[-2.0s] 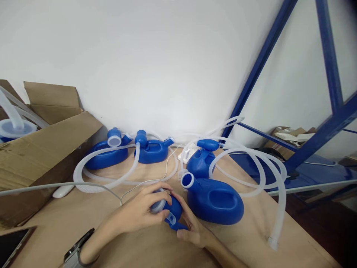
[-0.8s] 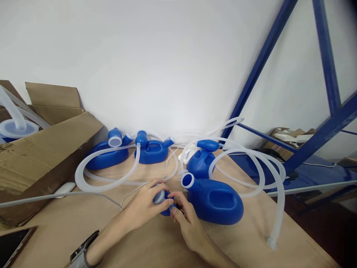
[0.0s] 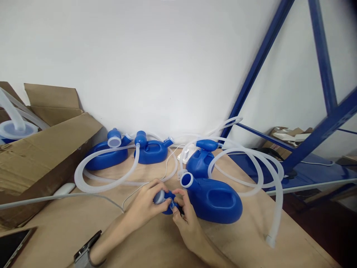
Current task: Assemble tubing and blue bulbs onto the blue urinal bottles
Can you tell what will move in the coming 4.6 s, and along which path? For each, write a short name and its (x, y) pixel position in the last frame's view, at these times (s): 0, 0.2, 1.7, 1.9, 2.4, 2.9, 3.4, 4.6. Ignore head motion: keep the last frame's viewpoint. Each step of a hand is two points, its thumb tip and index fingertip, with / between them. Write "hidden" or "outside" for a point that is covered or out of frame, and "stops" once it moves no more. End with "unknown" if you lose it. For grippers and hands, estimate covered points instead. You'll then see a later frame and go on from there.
blue bulb with white cap and nozzle: (168, 203) (168, 203) (153, 189) (155, 187) (154, 183) (151, 179) (154, 181) (156, 189)
translucent tube with cap and metal clip: (261, 176) (261, 176) (261, 176) (261, 176) (261, 176) (261, 177) (261, 178) (244, 161)
left hand: (169, 198)/(168, 196) (169, 198)/(167, 198) (153, 175)/(150, 175) (153, 172)/(150, 173) (151, 170)/(148, 172) (146, 173)/(140, 173) (146, 175)/(141, 176) (150, 179)/(150, 176)
right hand: (172, 207)/(172, 194) (172, 206)/(172, 196) (170, 218)/(173, 192) (169, 215)/(171, 191) (163, 205)/(167, 189) (169, 180)/(174, 174) (169, 170)/(173, 165) (174, 183)/(174, 160)

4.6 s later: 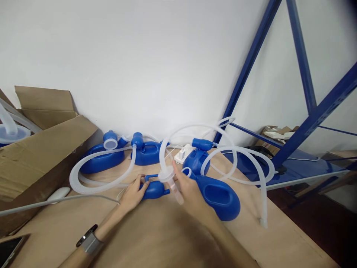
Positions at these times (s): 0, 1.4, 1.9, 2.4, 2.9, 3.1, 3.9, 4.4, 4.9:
blue urinal bottle: (218, 198) (206, 200) (207, 201) (209, 202) stops
translucent tube with cap and metal clip: (235, 158) (237, 168) (236, 170) (239, 172) stops
left hand: (148, 180)/(147, 177) (180, 165)/(184, 168) (184, 170)/(191, 172) (183, 171)/(188, 165) (190, 180)/(187, 167) (190, 179)/(187, 167) (191, 175)/(187, 171) stops
right hand: (171, 182)/(171, 160) (196, 191)/(195, 178) (196, 192)/(194, 182) (197, 191)/(197, 178) (197, 190)/(195, 181) (197, 190)/(196, 180) (194, 179)/(194, 177) (197, 183)/(194, 177) (193, 182)/(193, 177)

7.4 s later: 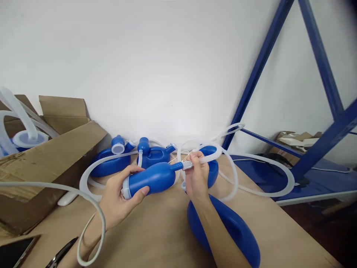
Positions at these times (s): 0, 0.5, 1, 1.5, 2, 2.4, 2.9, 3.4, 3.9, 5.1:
blue bulb with white cap and nozzle: (153, 179) (153, 181) (157, 190) (159, 189) (149, 183) (150, 182) (153, 186) (154, 192) (155, 194) (145, 207)
translucent tube with cap and metal clip: (236, 179) (235, 178) (228, 175) (228, 173) (233, 176) (234, 175) (237, 178) (237, 176) (238, 177) (241, 179)
left hand: (147, 185)/(143, 173) (146, 184)/(145, 173) (155, 200)/(152, 179) (157, 199)/(154, 179) (149, 191)/(145, 171) (149, 190)/(144, 170) (150, 195)/(148, 173) (150, 202)/(150, 179) (150, 205)/(152, 182) (139, 222)/(140, 185)
right hand: (191, 152)/(193, 161) (205, 149)/(188, 165) (199, 155)/(193, 176) (202, 150)/(192, 172) (182, 165)/(188, 144) (193, 153)/(212, 137) (180, 175)/(174, 169) (185, 184)/(186, 176) (188, 192)/(187, 184) (170, 218)/(175, 200)

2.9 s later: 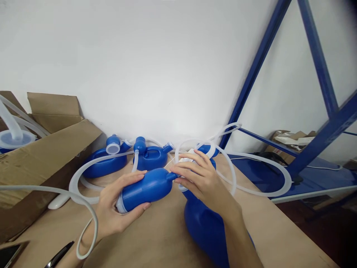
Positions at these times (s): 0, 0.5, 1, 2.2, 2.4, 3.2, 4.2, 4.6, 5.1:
blue bulb with white cap and nozzle: (148, 188) (149, 195) (150, 197) (139, 211) (137, 204) (133, 211) (135, 188) stops
translucent tube with cap and metal clip: (234, 179) (235, 177) (235, 178) (238, 180) (242, 181) stops
left hand: (145, 197)/(143, 175) (144, 205)/(145, 181) (145, 208)/(146, 185) (132, 227)/(134, 187) (132, 219)/(132, 183) (128, 228)/(127, 188) (135, 197)/(132, 173) stops
right hand: (177, 176)/(170, 170) (182, 186)/(183, 177) (184, 195)/(184, 186) (164, 225)/(171, 203) (177, 212)/(172, 191) (167, 213)/(175, 207) (181, 183)/(177, 173) (180, 166)/(170, 184) (175, 170)/(161, 168)

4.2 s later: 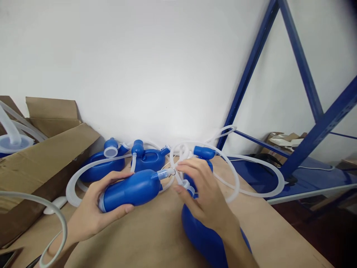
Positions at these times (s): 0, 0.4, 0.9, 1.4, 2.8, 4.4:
blue bulb with white cap and nozzle: (133, 191) (133, 191) (133, 189) (136, 190) (140, 191) hidden
left hand: (133, 199)/(130, 176) (132, 199)/(129, 175) (133, 197)/(128, 175) (136, 198)/(131, 175) (142, 201)/(138, 177) unknown
right hand: (176, 184)/(173, 175) (175, 168)/(166, 185) (171, 172)/(158, 170) (168, 173)/(162, 183) (167, 179)/(167, 190) (226, 231)/(223, 221)

